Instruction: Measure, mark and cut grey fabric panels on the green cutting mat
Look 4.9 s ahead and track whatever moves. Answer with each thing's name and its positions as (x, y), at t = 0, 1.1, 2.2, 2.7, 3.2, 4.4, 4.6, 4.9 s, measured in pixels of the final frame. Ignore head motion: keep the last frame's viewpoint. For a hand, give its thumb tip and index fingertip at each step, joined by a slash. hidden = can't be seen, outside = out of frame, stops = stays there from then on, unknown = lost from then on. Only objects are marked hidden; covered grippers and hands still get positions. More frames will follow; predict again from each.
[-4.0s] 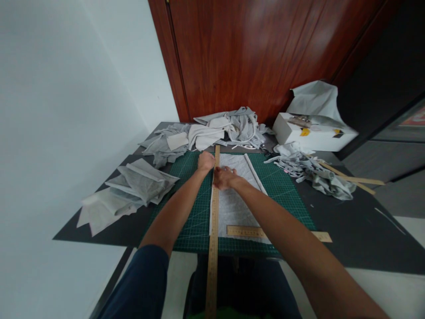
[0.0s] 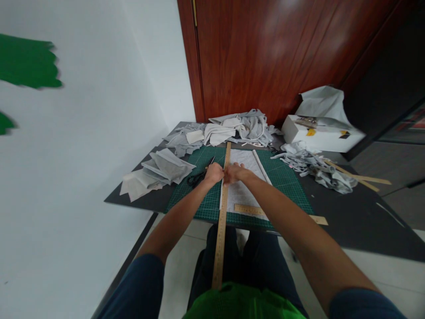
pink tailor's chalk: (223, 173) hidden hidden hidden (220, 201) (221, 163) (221, 155) (222, 151)
left hand: (221, 174)/(223, 174) (226, 187)/(224, 186) (224, 193)/(224, 192) (224, 201)/(223, 202) (221, 207)/(220, 208) (220, 165)/(220, 161) (221, 156)/(221, 154) (222, 152)/(222, 150)
right hand: (225, 186)/(225, 178) (225, 189)/(227, 176) (226, 199)/(226, 184) unknown

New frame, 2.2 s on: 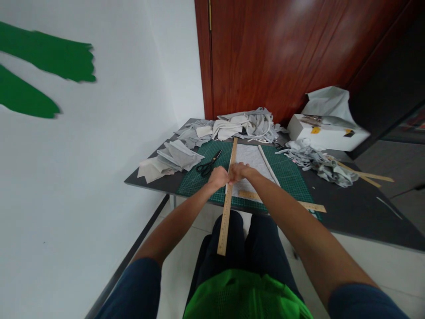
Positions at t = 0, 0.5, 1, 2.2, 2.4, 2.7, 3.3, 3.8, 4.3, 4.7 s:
pink tailor's chalk: hidden hidden (226, 186) (227, 154) (228, 148) (229, 144) (230, 142) (231, 143) hidden hidden
left hand: (230, 180)/(229, 180) (229, 186)/(228, 188) (226, 192)/(225, 192) (227, 156)/(226, 154) (228, 149)/(228, 147) (229, 145)/(229, 144) (230, 144)/(230, 143) (231, 143)/(231, 143) (231, 147)/(232, 147) (231, 152)/(231, 152)

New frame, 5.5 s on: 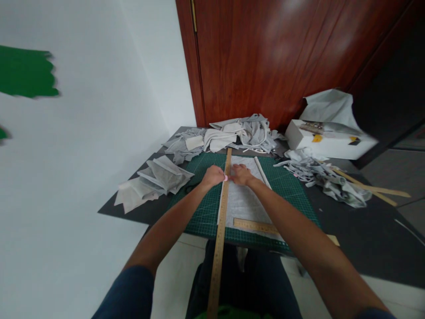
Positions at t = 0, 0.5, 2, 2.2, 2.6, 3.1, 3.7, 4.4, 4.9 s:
short wooden ruler: (272, 229) (272, 229) (272, 229) (283, 229) (286, 231) (286, 231) (250, 201) (229, 191) (241, 192)
pink tailor's chalk: (226, 177) (236, 183) stops
left hand: (224, 179)/(224, 177) (233, 183)/(235, 182) (226, 191)/(227, 188) (226, 191)/(226, 187) (225, 192)/(227, 189) (226, 192)/(228, 188) (226, 192)/(227, 188) (228, 189)/(228, 188) (235, 184)/(228, 186)
right hand: (230, 178)/(230, 170) (260, 187)/(257, 181) (254, 220)/(251, 216) (252, 227)/(248, 220) (258, 208)/(254, 211) (263, 226)/(261, 218) (247, 176)/(248, 179) (234, 174)/(232, 175) (253, 185)/(249, 180)

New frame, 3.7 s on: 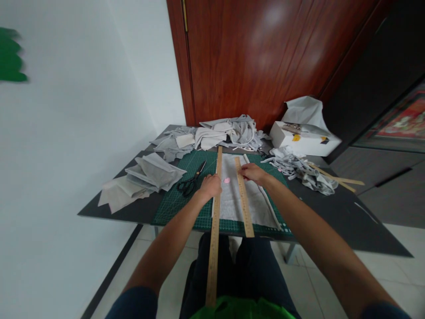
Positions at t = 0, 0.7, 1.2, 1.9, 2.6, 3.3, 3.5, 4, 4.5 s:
long wooden ruler: (216, 215) (216, 213) (215, 216) (209, 215) (223, 211) (245, 217) stops
short wooden ruler: (242, 192) (223, 185) (233, 180) stops
left hand: (218, 187)/(219, 184) (220, 185)/(220, 184) (226, 180)/(220, 182) (229, 178)/(219, 180) (229, 178)/(228, 178) (241, 184)/(243, 179) (242, 183)/(241, 178) (238, 185)/(238, 184) (240, 185)/(239, 183)
right hand: (238, 172)/(238, 175) (225, 171)/(224, 172) (244, 180)/(239, 176) (251, 186)/(246, 184) (251, 186)/(246, 183) (253, 187)/(249, 186) (255, 187)/(250, 186) (246, 190)/(242, 185) (242, 194)/(238, 184)

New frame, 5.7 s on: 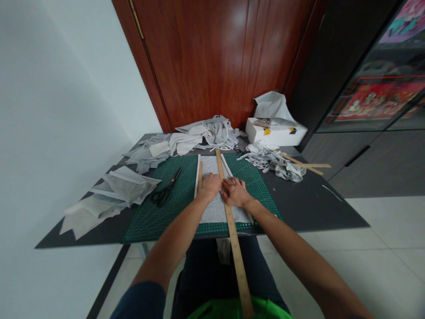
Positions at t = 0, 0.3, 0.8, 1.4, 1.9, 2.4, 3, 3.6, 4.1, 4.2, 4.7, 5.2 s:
long wooden ruler: (230, 220) (231, 219) (231, 220) (237, 220) (239, 220) (245, 218) (245, 219) (244, 217) stops
right hand: (222, 193)/(221, 185) (226, 188)/(223, 182) (238, 184)/(234, 178) (236, 184)/(234, 178) (229, 188)/(225, 182) (234, 187)/(230, 181) (235, 188)/(231, 180) (234, 187)/(230, 181) (236, 175)/(231, 168) (233, 173)/(229, 163) (234, 171)/(230, 167) (237, 170)/(232, 168)

